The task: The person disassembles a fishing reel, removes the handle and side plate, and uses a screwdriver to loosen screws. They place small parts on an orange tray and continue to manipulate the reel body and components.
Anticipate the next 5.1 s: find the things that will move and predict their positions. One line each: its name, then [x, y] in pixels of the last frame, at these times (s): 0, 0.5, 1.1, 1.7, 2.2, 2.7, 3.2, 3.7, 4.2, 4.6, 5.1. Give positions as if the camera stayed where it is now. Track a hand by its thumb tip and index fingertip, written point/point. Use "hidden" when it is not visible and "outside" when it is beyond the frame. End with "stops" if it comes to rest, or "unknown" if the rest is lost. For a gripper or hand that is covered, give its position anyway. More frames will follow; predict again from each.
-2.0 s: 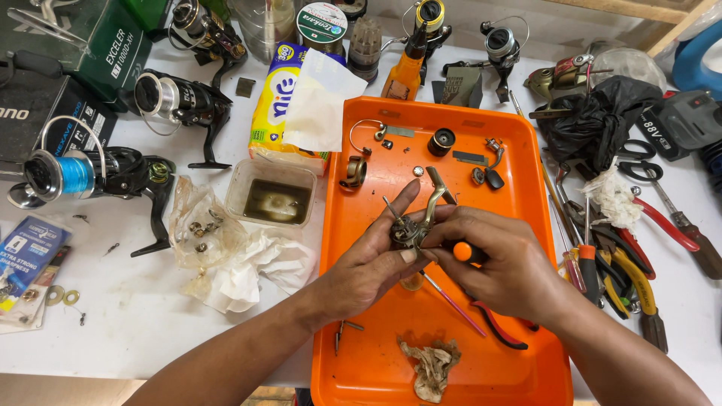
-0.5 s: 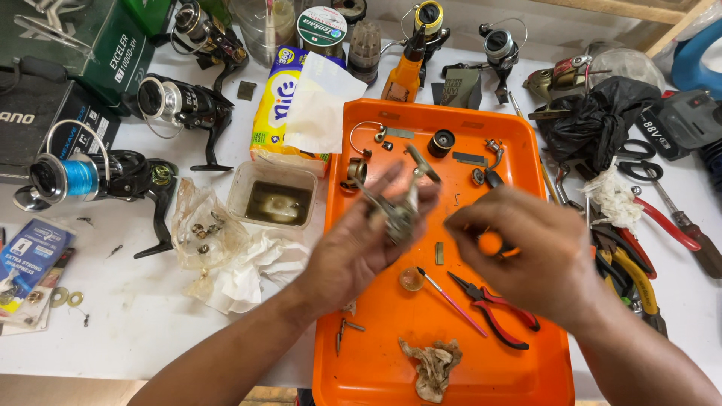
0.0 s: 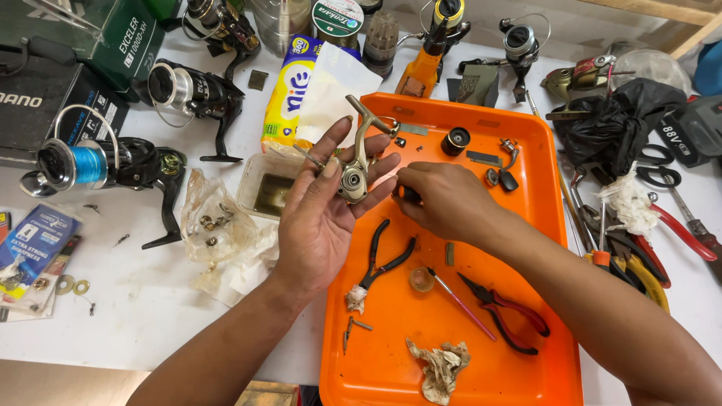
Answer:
silver fishing reel body: [353, 177] [354, 177] [354, 180] [405, 216] [408, 217] [413, 220] [419, 228] [423, 230] [437, 233] stops
black and orange screwdriver: [408, 194] [411, 186] [437, 194] [490, 228] [495, 237] [516, 230] [517, 233] [523, 236] [505, 281] [501, 290] [496, 295]
left hand: [335, 167]/[346, 123] [338, 167]/[350, 125] [356, 176]/[355, 130] [437, 248]/[415, 166] [439, 255]/[419, 166] [427, 242]/[427, 167] [409, 232]/[432, 171] [416, 254]/[433, 174] [432, 255]/[451, 195] [431, 252]/[453, 201] [431, 249]/[452, 208]
right hand: [404, 195]/[416, 198] [409, 186]/[405, 181] [410, 204]/[410, 204] [454, 239]/[448, 242] [457, 254]/[452, 251] [472, 246]/[470, 246] [470, 257]/[471, 255] [475, 245]/[477, 245] [461, 255]/[460, 247] [473, 250]/[459, 248] [473, 269]/[457, 249]

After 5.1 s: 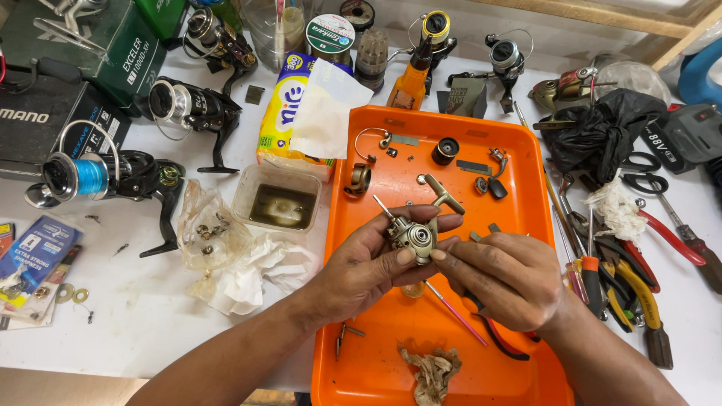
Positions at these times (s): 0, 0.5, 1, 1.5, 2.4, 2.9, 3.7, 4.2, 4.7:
silver fishing reel body: [417, 237] [413, 231] [409, 225] [407, 224] [416, 239] [422, 240] [421, 240] [340, 174] [341, 177]
black and orange screwdriver: [474, 298] [476, 287] [474, 282] [480, 273] [561, 267] [494, 281] [481, 285] [407, 189] [407, 199]
left hand: [413, 254]/[433, 215] [409, 248]/[430, 208] [407, 243]/[423, 202] [405, 240]/[421, 203] [416, 259]/[427, 221] [421, 260]/[434, 215] [422, 259]/[437, 214] [346, 186]/[341, 148] [349, 185]/[346, 149]
right hand: [452, 273]/[437, 254] [447, 251]/[430, 251] [446, 248]/[426, 244] [440, 257]/[426, 240] [565, 259]/[542, 243] [452, 259]/[446, 247] [454, 254]/[443, 254] [406, 193]/[399, 190] [402, 202]/[401, 200]

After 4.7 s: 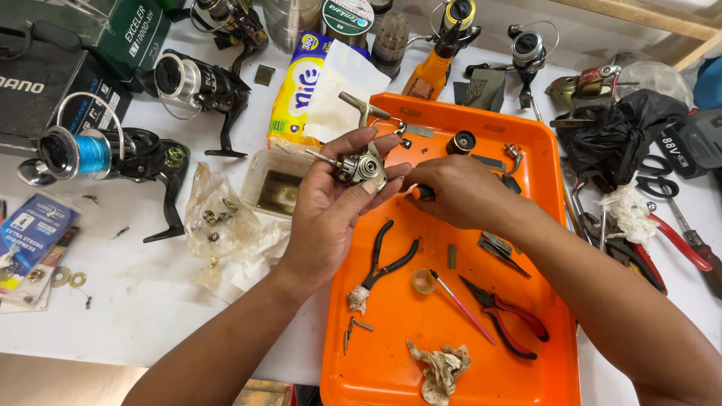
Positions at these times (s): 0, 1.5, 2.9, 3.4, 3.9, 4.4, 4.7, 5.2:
silver fishing reel body: [367, 168] [431, 231] [428, 235] [437, 247] [445, 264] [444, 265] [440, 259] [439, 255]
black and orange screwdriver: [423, 193] [513, 257] [515, 269] [599, 261] [557, 305] [547, 301] [533, 285] [525, 277]
left hand: [376, 178]/[373, 139] [446, 263]/[452, 207] [441, 272]/[449, 227] [443, 274]/[464, 233] [452, 294]/[478, 257] [450, 295]/[473, 257] [450, 289]/[467, 249] [446, 283]/[461, 244]
right hand: [418, 196]/[417, 194] [458, 253]/[466, 243] [459, 273]/[447, 247] [580, 250]/[531, 220] [554, 318]/[538, 286] [536, 310]/[528, 282] [528, 304]/[535, 261] [544, 297]/[537, 246]

